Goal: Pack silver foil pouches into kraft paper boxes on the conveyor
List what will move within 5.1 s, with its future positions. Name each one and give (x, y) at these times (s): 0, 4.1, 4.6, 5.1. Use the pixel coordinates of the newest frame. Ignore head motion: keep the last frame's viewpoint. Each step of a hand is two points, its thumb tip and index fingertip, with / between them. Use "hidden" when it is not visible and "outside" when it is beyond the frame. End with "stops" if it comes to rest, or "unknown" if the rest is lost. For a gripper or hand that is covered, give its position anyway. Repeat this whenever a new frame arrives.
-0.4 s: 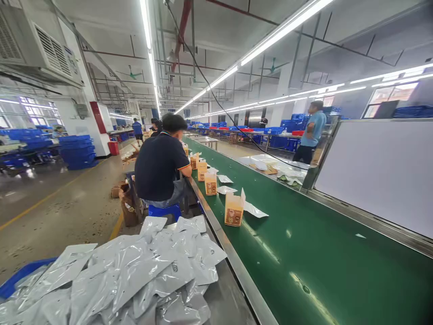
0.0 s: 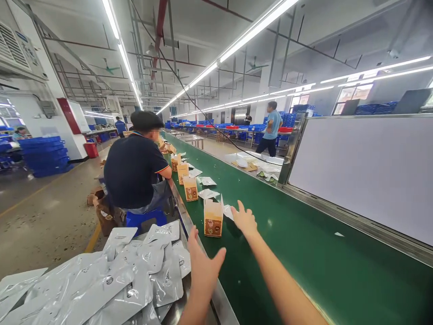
kraft paper box: (183, 172) (183, 172) (217, 215) (241, 235)
silver foil pouch: hidden (240, 213) (245, 217) (275, 214)
left hand: (216, 250)/(192, 231) (192, 244)/(193, 234) (210, 215)/(217, 194) (229, 238)/(235, 216)

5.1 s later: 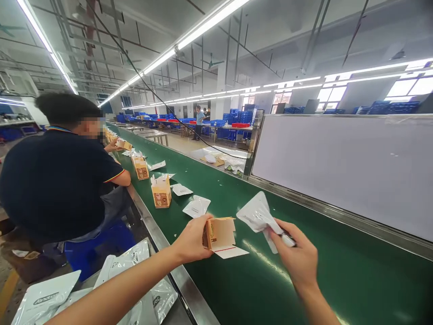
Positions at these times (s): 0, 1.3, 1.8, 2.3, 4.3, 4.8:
kraft paper box: (219, 235) (272, 292) outside hidden hidden hidden
silver foil pouch: (260, 218) hidden outside hidden hidden hidden
kraft paper box: (141, 168) (141, 168) (141, 168) (141, 168) (141, 168) (173, 181)
silver foil pouch: (181, 190) (181, 190) (181, 190) (181, 190) (181, 190) (239, 232)
left hand: (213, 251)/(215, 222) (265, 301)/(273, 274) unknown
right hand: (269, 228)/(269, 221) (277, 272)/(249, 279) outside (290, 303)/(279, 276) unknown

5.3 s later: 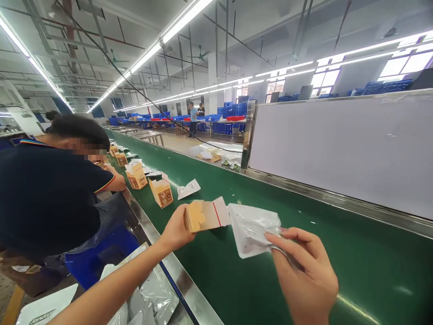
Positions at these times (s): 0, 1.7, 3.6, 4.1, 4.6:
kraft paper box: (161, 190) (178, 206) hidden hidden hidden
kraft paper box: (136, 175) (136, 175) (136, 175) (165, 206) hidden
silver foil pouch: (188, 189) (188, 189) (188, 189) (188, 189) (258, 228)
left hand: (195, 233)/(192, 210) (178, 217)/(156, 207) (170, 235)/(165, 230) (167, 212)/(167, 201) unknown
right hand: (277, 243)/(267, 239) (274, 257)/(282, 241) unknown

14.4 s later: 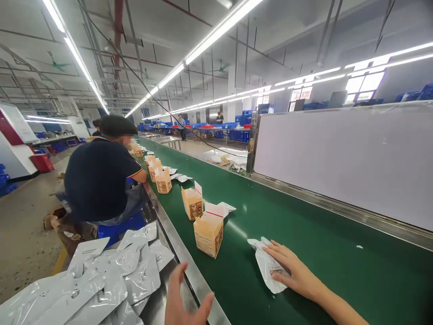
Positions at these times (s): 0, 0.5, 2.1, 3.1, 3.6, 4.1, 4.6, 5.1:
kraft paper box: (209, 234) (226, 243) hidden hidden hidden hidden hidden hidden
silver foil pouch: (269, 264) (277, 226) hidden hidden hidden hidden hidden hidden
kraft paper box: (192, 202) (192, 202) (225, 233) (239, 260) hidden hidden hidden hidden
kraft paper box: (163, 181) (163, 181) (163, 181) (163, 181) (163, 181) (208, 222) (221, 234) (230, 244)
silver foil pouch: hidden (195, 189) (195, 189) (195, 189) (195, 189) (195, 189) (205, 195) (189, 188)
left hand: (209, 281)/(186, 252) (230, 259)/(213, 238) (223, 246)/(210, 227) (228, 269)/(221, 243) (203, 233)/(185, 226) (205, 227)/(188, 217) (216, 239)/(201, 226) (220, 248)/(207, 230)
right hand: (274, 272)/(263, 249) (279, 237)/(274, 231) unknown

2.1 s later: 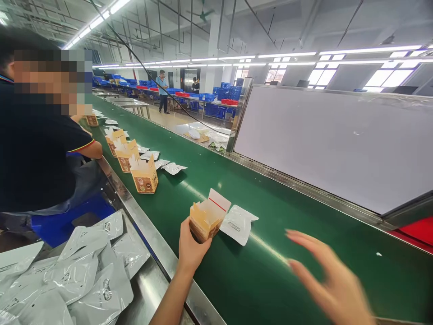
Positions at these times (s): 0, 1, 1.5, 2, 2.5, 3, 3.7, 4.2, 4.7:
kraft paper box: (206, 219) (226, 251) hidden hidden hidden hidden hidden hidden hidden
kraft paper box: (144, 176) (144, 176) (144, 176) (178, 203) (192, 213) (203, 225) (238, 262) hidden hidden
silver foil pouch: (174, 168) (174, 168) (174, 168) (174, 168) (188, 183) hidden hidden hidden hidden
kraft paper box: (127, 156) (127, 156) (127, 156) (127, 156) (127, 156) (127, 156) (127, 156) (127, 156) (169, 213)
left hand: (207, 237)/(192, 217) (213, 261)/(208, 237) (185, 225)/(161, 219) (185, 217)/(164, 206) (198, 228)/(180, 215) (204, 239)/(188, 221) (227, 272)/(222, 242) unknown

